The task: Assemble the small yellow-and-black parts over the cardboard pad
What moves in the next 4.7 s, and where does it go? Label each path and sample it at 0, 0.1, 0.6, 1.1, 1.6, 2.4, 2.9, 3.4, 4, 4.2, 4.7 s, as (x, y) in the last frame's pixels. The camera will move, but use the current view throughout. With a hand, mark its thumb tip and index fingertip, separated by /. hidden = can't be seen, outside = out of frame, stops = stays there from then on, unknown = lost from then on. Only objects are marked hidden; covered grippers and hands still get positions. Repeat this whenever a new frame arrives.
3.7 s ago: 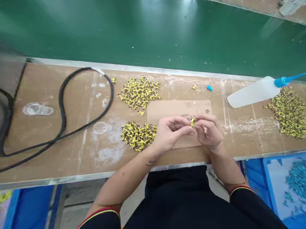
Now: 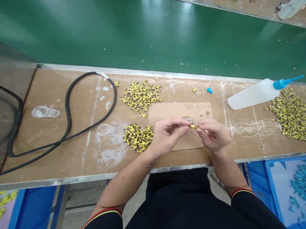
small yellow-and-black part: (194, 127) (194, 127) (190, 127) (192, 128) (192, 129) (192, 129) (190, 129) stops
left hand: (192, 128)/(192, 126) (193, 127)/(192, 126) (190, 127)/(191, 122) (192, 129)/(192, 126) (193, 129)/(193, 128) (191, 129)/(192, 130) (191, 128)/(193, 128) (190, 129)/(188, 118) (186, 130)/(185, 117) (186, 130)/(184, 116) (190, 128)/(185, 118)
right hand: (195, 129)/(197, 129) (195, 129)/(197, 129) (190, 132)/(191, 132) (191, 128)/(191, 130) (192, 128)/(193, 132) (190, 129)/(194, 133) (190, 128)/(192, 132) (189, 128)/(193, 133) (187, 128)/(192, 133) (187, 129)/(192, 133) (198, 125)/(196, 128)

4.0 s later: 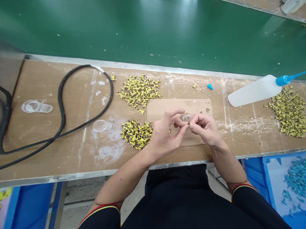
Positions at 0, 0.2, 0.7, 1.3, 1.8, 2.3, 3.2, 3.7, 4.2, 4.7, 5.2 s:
small yellow-and-black part: hidden hidden hidden hidden hidden hidden hidden hidden (159, 112) (158, 103) (165, 111)
left hand: (185, 127)/(185, 113) (185, 127)/(185, 112) (191, 125)/(185, 114) (189, 125)/(191, 125) (187, 122)/(189, 122) (141, 93)/(142, 91) (162, 132)/(165, 129) (163, 124)/(161, 128) (170, 115)/(166, 115) (165, 104)/(164, 99) (158, 100)/(162, 98)
right hand: (187, 125)/(192, 129) (187, 126)/(192, 130) (198, 122)/(196, 125) (190, 128)/(196, 130) (192, 127)/(196, 128) (201, 120)/(206, 120) (201, 125)/(201, 129) (200, 124)/(201, 128) (205, 127)/(207, 131) (194, 151)/(194, 152) (203, 128)/(204, 130)

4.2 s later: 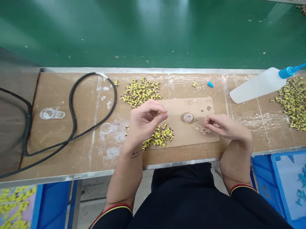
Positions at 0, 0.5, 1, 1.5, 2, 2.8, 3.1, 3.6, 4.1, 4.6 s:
small yellow-and-black part: (159, 113) (157, 104) (164, 111) (171, 118) (178, 125) (181, 126) (179, 125) (169, 115) (171, 109) (175, 111)
tiny beige ring: hidden hidden hidden hidden (200, 126) (191, 126) (192, 126) (197, 117) (193, 115) (193, 115)
left hand: (169, 115)/(165, 115) (164, 104)/(163, 100) (157, 101)/(161, 98) (161, 105)/(167, 106) (190, 128)/(189, 129) (190, 127)/(191, 129) (192, 126)/(190, 128) (172, 117)/(166, 116) (175, 111)/(174, 108) (179, 112)/(175, 111)
right hand: (207, 126)/(208, 129) (196, 150)/(197, 150) (204, 126)/(206, 128) (197, 126)/(197, 130) (201, 129)/(203, 131) (191, 129)/(190, 128) (193, 128)/(191, 129) (200, 118)/(198, 120) (195, 116)/(193, 117) (195, 116)/(194, 118)

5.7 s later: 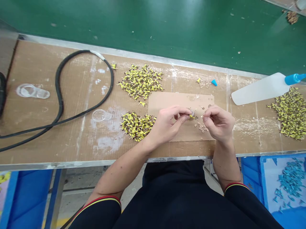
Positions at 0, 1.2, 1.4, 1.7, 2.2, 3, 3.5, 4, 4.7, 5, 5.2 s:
small yellow-and-black part: (192, 117) (196, 119) (195, 119) (194, 119) (193, 118) (194, 123) (195, 127) (193, 126) hidden hidden hidden
left hand: (189, 116)/(193, 116) (194, 121)/(195, 121) (192, 121)/(196, 121) (191, 122)/(196, 124) (193, 119)/(191, 118) (189, 123)/(195, 123) (190, 125)/(196, 127) (190, 125)/(196, 127) (126, 81)/(127, 78) (161, 117)/(158, 118) (161, 128)/(160, 127)
right hand: (202, 116)/(203, 120) (197, 120)/(197, 122) (196, 120)/(196, 123) (194, 122)/(195, 123) (194, 123)/(199, 116) (194, 125)/(197, 132) (195, 129)/(198, 138) (193, 129)/(194, 136) (213, 111)/(215, 112) (202, 125)/(202, 123) (201, 123)/(201, 127)

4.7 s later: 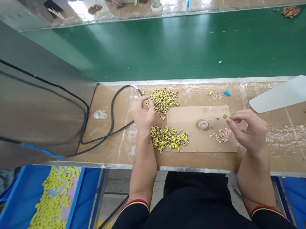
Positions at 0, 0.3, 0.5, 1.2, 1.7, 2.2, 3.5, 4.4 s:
tiny beige ring: hidden hidden hidden hidden hidden hidden (217, 127) (209, 133)
left hand: (151, 101)/(152, 99) (177, 127)/(175, 128) (178, 137)/(178, 137) (182, 132)/(184, 134) (182, 127)/(181, 131) (181, 125)/(181, 123) (187, 123)/(193, 126) (209, 134)/(206, 138)
right hand: (227, 120)/(228, 121) (219, 134)/(218, 132) (218, 132)/(218, 136) (220, 133)/(218, 136) (219, 131)/(218, 135) (218, 132)/(217, 136) (219, 130)/(216, 126) (209, 135)/(206, 134)

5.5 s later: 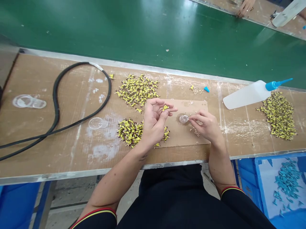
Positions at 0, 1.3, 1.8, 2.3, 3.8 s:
small yellow-and-black part: (165, 108) (174, 111) (174, 112) (178, 113) (188, 125)
left hand: (170, 110)/(164, 105) (177, 112)/(174, 109) (175, 110)/(176, 108) (177, 112)/(176, 110) (185, 125)/(189, 122)
right hand: (190, 119)/(188, 122) (190, 117)/(188, 118) (189, 117)/(188, 119) (194, 117)/(192, 119) (191, 126)/(190, 128)

